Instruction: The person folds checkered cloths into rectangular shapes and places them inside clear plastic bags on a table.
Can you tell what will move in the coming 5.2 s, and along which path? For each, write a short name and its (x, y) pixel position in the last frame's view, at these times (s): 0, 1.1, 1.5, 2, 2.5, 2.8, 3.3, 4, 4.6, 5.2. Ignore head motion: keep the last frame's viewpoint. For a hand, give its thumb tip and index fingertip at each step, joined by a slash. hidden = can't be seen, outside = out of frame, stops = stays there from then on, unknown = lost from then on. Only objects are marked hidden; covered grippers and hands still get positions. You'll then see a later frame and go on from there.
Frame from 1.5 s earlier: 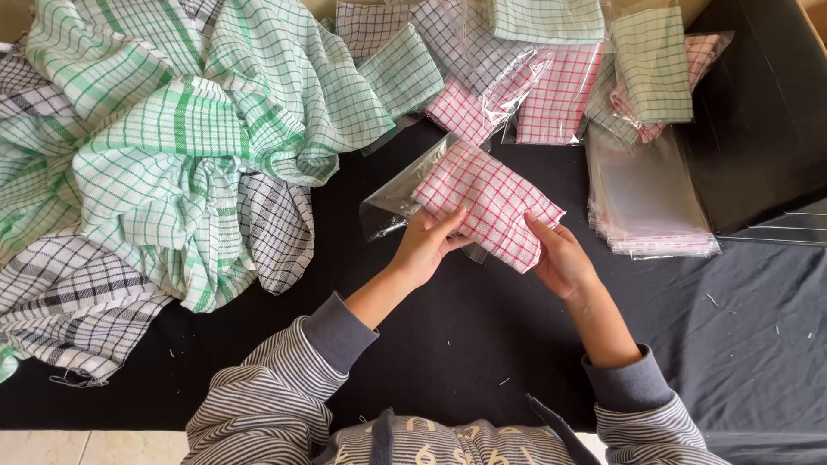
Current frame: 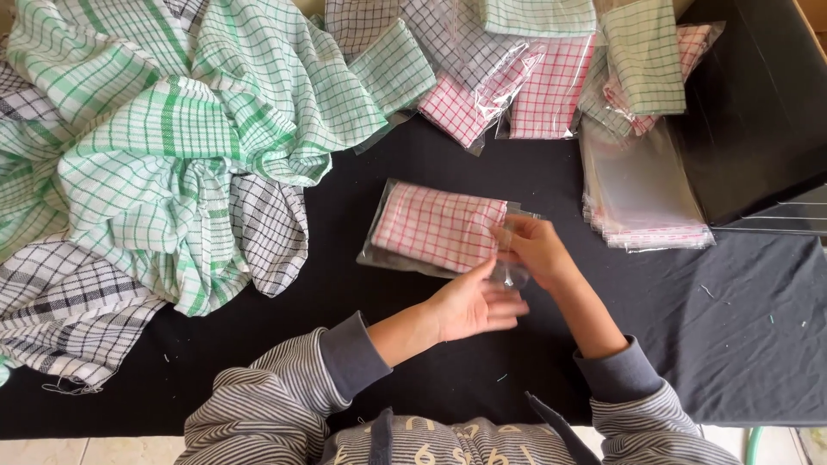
red checkered cloth: (439, 229) (439, 236) (434, 224) (407, 197) (469, 200) (454, 96) (359, 25) stops
clear plastic bag: (446, 232) (448, 241) (440, 229) (413, 203) (482, 202) (456, 98) (361, 26) stops
black and white checkered cloth: (88, 307) (88, 307) (88, 307) (88, 307) (88, 307) (88, 307) (88, 307) (88, 307) (319, 258) (439, 265)
left hand: (495, 254)/(510, 284) (396, 217)/(367, 208) (407, 216)/(378, 188) (378, 180)/(378, 179) (378, 188)/(362, 165) (381, 206)/(365, 182) (376, 204)/(359, 181) (280, 190)/(292, 175) (279, 181)/(266, 164) (286, 188)/(270, 168)
right hand: (489, 229)/(488, 224) (508, 218)/(509, 200) (515, 213)/(515, 183) (546, 198)/(548, 189) (517, 206)/(516, 199) (513, 90)/(514, 78) (459, 153)/(456, 150) (302, 255)/(293, 255) (501, 268)/(482, 274) (539, 237)/(521, 227)

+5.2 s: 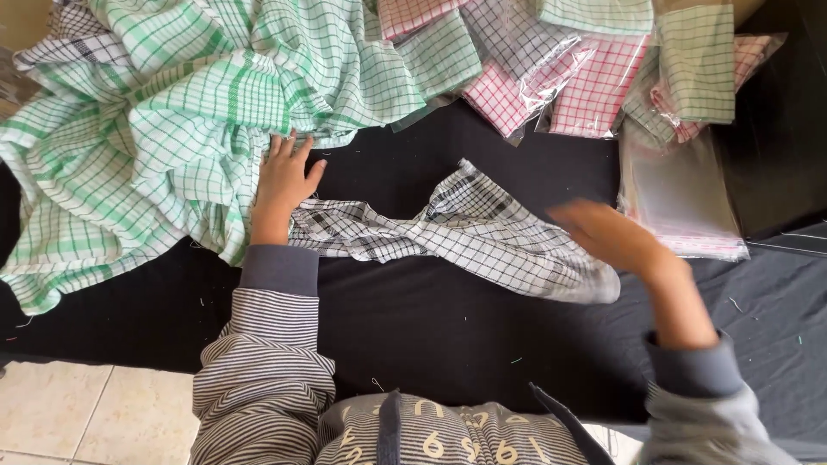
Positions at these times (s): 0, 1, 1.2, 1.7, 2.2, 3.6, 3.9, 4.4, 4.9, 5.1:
black and white checkered cloth: (472, 239) (569, 154) (537, 169) (517, 200) (508, 199) (494, 211) (485, 210) (501, 169) (486, 164) (491, 151)
left hand: (324, 160)/(311, 139) (359, 207)/(330, 144) (360, 175)/(338, 146) (425, 216)/(422, 191) (429, 152)/(424, 148) (354, 133)/(345, 126) (370, 141)/(363, 129) (409, 131)/(406, 99) (391, 190)/(390, 187) (388, 150)/(393, 147)
right hand: (567, 229)/(550, 219) (500, 162)/(510, 141) (486, 200)/(486, 194) (459, 268)/(459, 233) (453, 292)/(458, 287) (607, 252)/(618, 250) (553, 181)/(571, 145) (615, 148)/(629, 125) (615, 276)/(604, 259) (634, 226)/(626, 214)

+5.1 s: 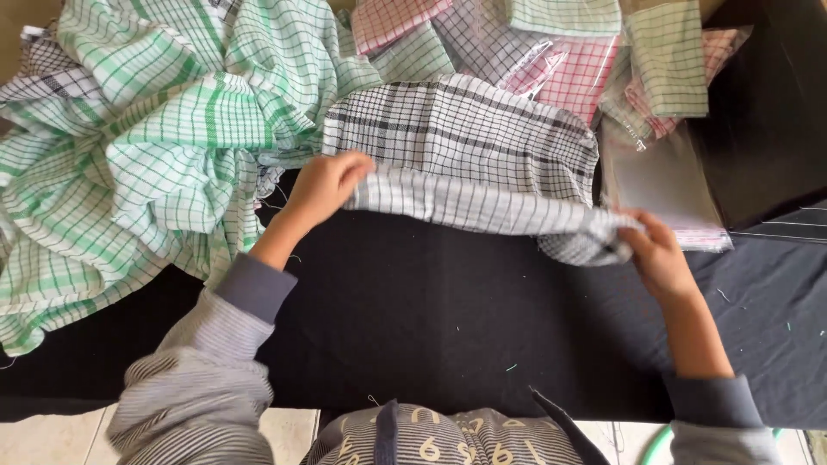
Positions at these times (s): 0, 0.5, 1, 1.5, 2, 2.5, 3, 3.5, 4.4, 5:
black and white checkered cloth: (468, 168) (468, 156) (474, 144) (473, 153) (462, 206) (455, 252) (459, 229) (456, 221) stops
left hand: (368, 169)/(373, 166) (408, 219)/(404, 189) (400, 161)/(408, 149) (439, 189)/(436, 178) (369, 307)/(370, 283) (304, 388)/(283, 387) (323, 217)/(323, 209) (335, 204)/(318, 172) (470, 271)/(480, 246) (363, 237)/(354, 200)
right hand: (620, 228)/(611, 217) (526, 249)/(526, 231) (602, 187)/(591, 198) (608, 197)/(598, 206) (603, 309)/(579, 300) (643, 402)/(614, 394) (623, 272)/(618, 261) (592, 249)/(606, 255) (516, 262)/(511, 224) (566, 255)/(585, 229)

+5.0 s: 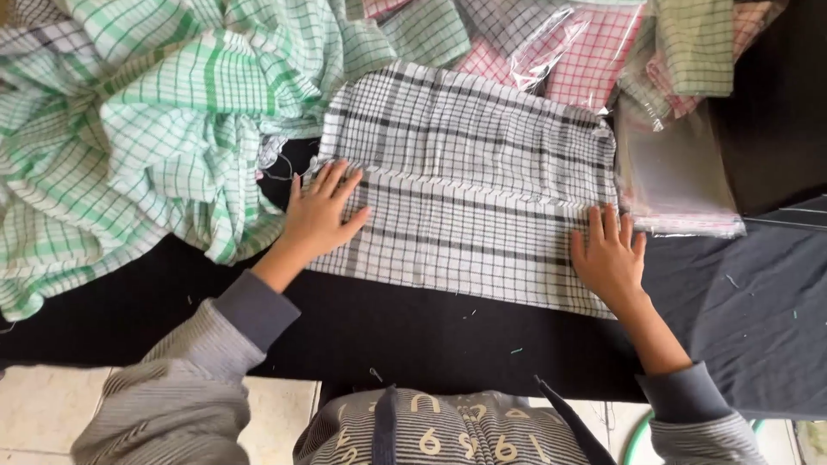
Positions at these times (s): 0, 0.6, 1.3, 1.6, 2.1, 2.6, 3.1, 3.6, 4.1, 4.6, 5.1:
black and white checkered cloth: (463, 194) (463, 194) (468, 198) (466, 211) (463, 235) (458, 236) (461, 234) (460, 237) (463, 235) (473, 230) (465, 211)
left hand: (367, 210)/(359, 171) (416, 236)/(401, 187) (379, 91)/(376, 66) (358, 114)/(362, 111) (340, 242)/(330, 210) (311, 261)/(311, 253) (467, 226)/(479, 197) (357, 192)/(348, 164) (329, 196)/(305, 186) (319, 184)/(326, 155) (340, 234)/(319, 155)
right hand: (574, 235)/(595, 209) (545, 233)/(558, 204) (578, 130)/(598, 109) (623, 152)/(617, 140) (633, 282)/(605, 266) (623, 316)/(593, 288) (470, 229)/(474, 198) (571, 225)/(585, 199) (601, 246)/(635, 213) (647, 227)/(632, 224) (594, 223)/(611, 190)

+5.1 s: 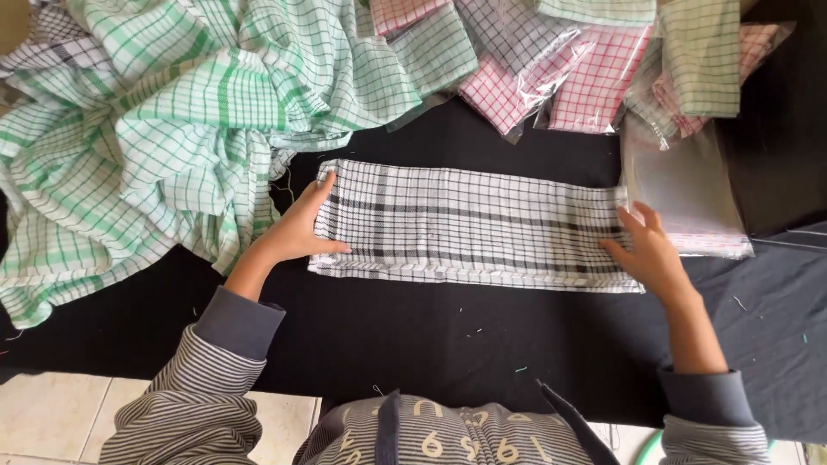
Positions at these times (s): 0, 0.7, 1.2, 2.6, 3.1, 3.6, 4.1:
black and white checkered cloth: (474, 229) (523, 235) (535, 234) (536, 233) (549, 234) (570, 230) (568, 231)
left hand: (349, 249)/(330, 170) (469, 210)/(469, 149) (451, 235)/(460, 204) (447, 227)/(439, 199) (487, 249)/(467, 184) (547, 223)/(562, 183) (532, 268)/(531, 214)
right hand: (602, 243)/(620, 210) (493, 187)/(453, 196) (501, 227)/(524, 176) (483, 201)/(499, 167) (511, 206)/(516, 191) (586, 203)/(544, 195) (593, 207)/(556, 212)

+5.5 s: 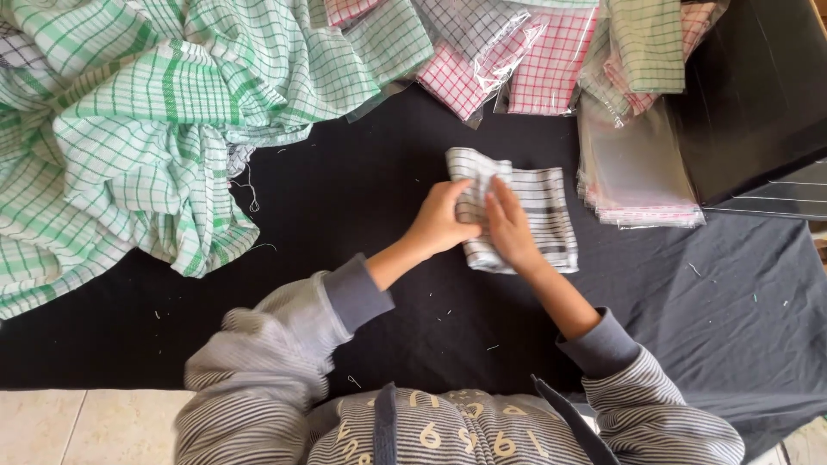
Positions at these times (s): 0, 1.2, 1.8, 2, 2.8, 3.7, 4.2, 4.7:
black and white checkered cloth: (513, 214) (512, 225) (505, 233) (509, 230) (427, 212) stops
clear plastic bag: hidden hidden hidden hidden (629, 157) (630, 160) (452, 140) (360, 133)
left hand: (479, 230)/(471, 181) (503, 256)/(490, 218) (500, 256)/(476, 204) (497, 226)/(480, 193) (438, 278)/(458, 267) (428, 277)/(450, 252) (435, 238)/(444, 213) (382, 186)/(377, 179)
right hand: (488, 195)/(491, 179) (538, 207)/(515, 223) (507, 217)/(518, 183) (515, 219)/(544, 185) (442, 208)/(424, 185) (637, 170)/(631, 173) (490, 183)/(488, 187) (576, 168)/(603, 160)

